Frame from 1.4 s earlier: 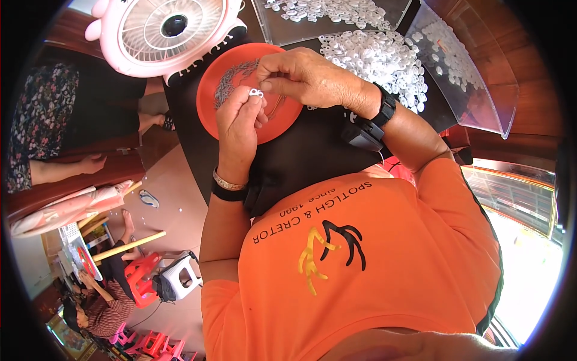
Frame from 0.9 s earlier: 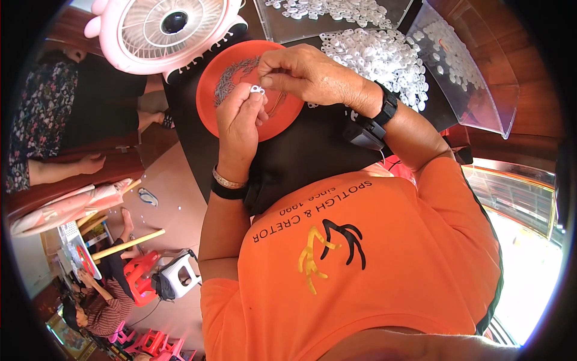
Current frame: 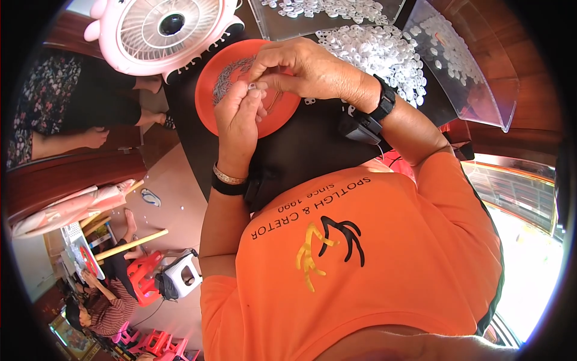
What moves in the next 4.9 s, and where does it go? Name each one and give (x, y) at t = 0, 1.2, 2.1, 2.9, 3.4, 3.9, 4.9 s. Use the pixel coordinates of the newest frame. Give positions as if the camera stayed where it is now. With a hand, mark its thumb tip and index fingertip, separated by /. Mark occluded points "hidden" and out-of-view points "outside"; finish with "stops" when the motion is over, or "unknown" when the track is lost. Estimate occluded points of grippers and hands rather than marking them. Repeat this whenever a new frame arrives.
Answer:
right hand: (262, 83)/(257, 78) (263, 100)/(254, 83) (339, 52)/(333, 41) (333, 54)/(331, 51) (339, 53)/(335, 50) (308, 11)/(303, 10) (287, 10)/(283, 7)

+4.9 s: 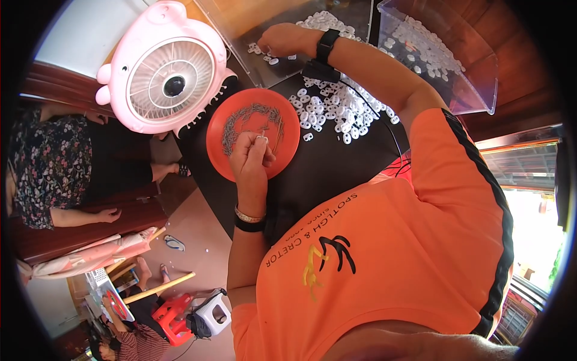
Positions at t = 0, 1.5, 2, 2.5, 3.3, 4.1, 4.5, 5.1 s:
small white plastic piece: (262, 138) (243, 138) (250, 140) (253, 138) (255, 140) (255, 142) (256, 146) (255, 148)
thin metal pin: (263, 133) (241, 133) (248, 133) (254, 132) hidden hidden hidden hidden
small white plastic piece: hidden (250, 133) (253, 123) (255, 126) (252, 134) (252, 136) (255, 141) (256, 144)
left hand: (259, 139)/(265, 142) (237, 140)/(248, 138) (244, 138)/(254, 142) (250, 136)/(258, 144) (247, 138)/(260, 139) (242, 136)/(256, 135) (242, 142)/(256, 144) (241, 148)/(256, 147)
right hand: (272, 52)/(268, 50) (260, 138)/(249, 134) (255, 122)/(251, 122) (256, 122)/(249, 123) (256, 136)/(249, 131) (260, 152)/(244, 134) (259, 162)/(248, 143) (259, 158)/(255, 148)

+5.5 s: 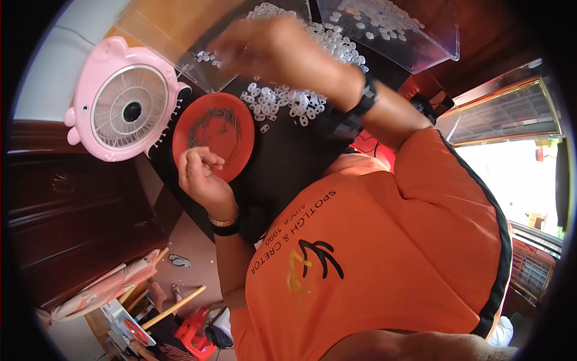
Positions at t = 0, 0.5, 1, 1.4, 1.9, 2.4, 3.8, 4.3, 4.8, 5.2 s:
small white plastic piece: hidden hidden hidden (225, 129) (224, 137) (183, 149) (219, 136) (211, 140) (222, 138) (208, 141)
left hand: (193, 152)/(207, 152) (192, 149)/(203, 145) (198, 144)/(210, 142) (212, 136)/(227, 134) (216, 136)/(227, 142) (183, 148)/(192, 148) (218, 136)/(219, 140) (206, 142)/(214, 140) (220, 140)/(221, 143) (203, 142)/(211, 142)
right hand: (233, 61)/(224, 44) (273, 52)/(264, 47) (271, 64)/(270, 62) (232, 126)/(228, 124) (233, 141)/(227, 132) (227, 117)/(223, 113) (209, 123)/(217, 125) (212, 133)/(218, 136) (212, 130)/(220, 131) (214, 135)/(219, 133)

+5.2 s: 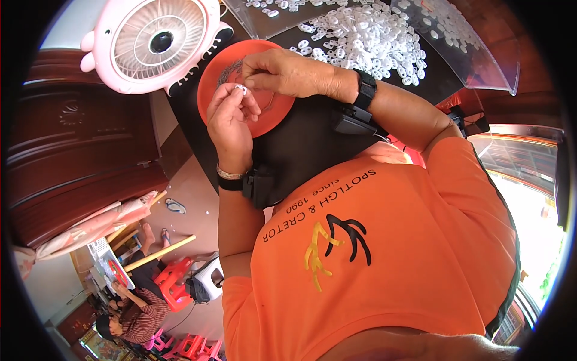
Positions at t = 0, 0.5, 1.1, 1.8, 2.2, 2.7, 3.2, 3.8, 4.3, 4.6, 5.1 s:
small white plastic piece: (242, 89) (236, 85) (249, 88) (250, 88) (251, 88) (252, 89) (252, 89) (254, 90) (253, 91) (246, 88) (240, 87)
thin metal pin: hidden (242, 70) (248, 83) (250, 83) (251, 83) (251, 83) (253, 84) (252, 85) (252, 87) (247, 83) (241, 81)
left hand: (236, 89)/(245, 90) (235, 87)/(242, 90) (251, 89)/(253, 96) (252, 89)/(255, 97) (253, 89)/(255, 97) (253, 89)/(256, 99) (253, 89)/(257, 98) (255, 90)/(257, 103) (253, 91)/(255, 102) (245, 89)/(251, 96) (240, 88)/(245, 94)
right hand: (250, 84)/(254, 83) (247, 64)/(258, 69) (253, 81)/(259, 79) (255, 81)/(263, 79) (257, 80)/(266, 79) (256, 81)/(264, 79) (258, 80)/(268, 79) (257, 85)/(266, 81) (256, 87)/(265, 83) (259, 54)/(261, 51) (305, 24)/(307, 21)

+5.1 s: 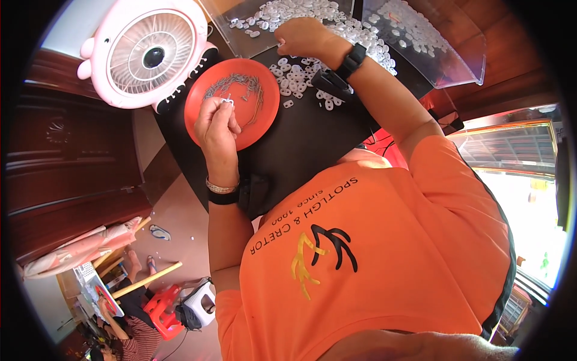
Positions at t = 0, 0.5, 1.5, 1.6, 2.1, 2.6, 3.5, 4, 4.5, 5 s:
small white plastic piece: (280, 43) (251, 69) (230, 89) (229, 93) (235, 91) (233, 90) (230, 91) (229, 98) (232, 102) (234, 103)
right hand: (284, 44)/(286, 41) (251, 66)/(245, 65) (237, 90)/(221, 83) (237, 94)/(220, 87) (239, 94)/(232, 92) (239, 89)/(235, 87) (236, 93)/(231, 89) (236, 98)/(229, 94) (238, 112)/(227, 100) (236, 119)/(227, 102)

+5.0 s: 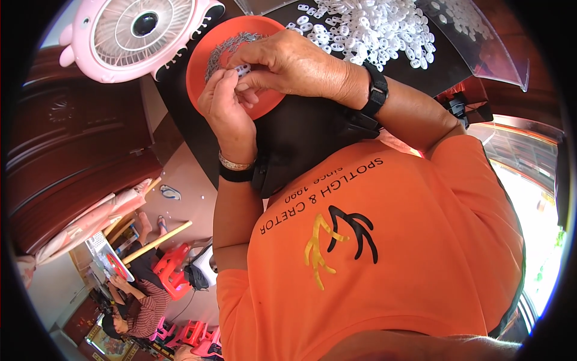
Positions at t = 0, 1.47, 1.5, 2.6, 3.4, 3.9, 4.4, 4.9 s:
small white plastic piece: hidden hidden hidden (227, 59) (211, 68) (221, 66) (230, 64) (248, 65)
left hand: (227, 70)/(243, 80) (227, 65)/(243, 71) (227, 65)/(243, 71) (235, 63)/(248, 65) (209, 70)/(217, 71) unknown
right hand: (244, 87)/(234, 68) (313, 7)/(311, 4) (313, 6)/(313, 4) (237, 58)/(235, 55) (259, 56)/(255, 49) (257, 55)/(252, 50) (238, 49)/(238, 52) (233, 57)/(243, 59)

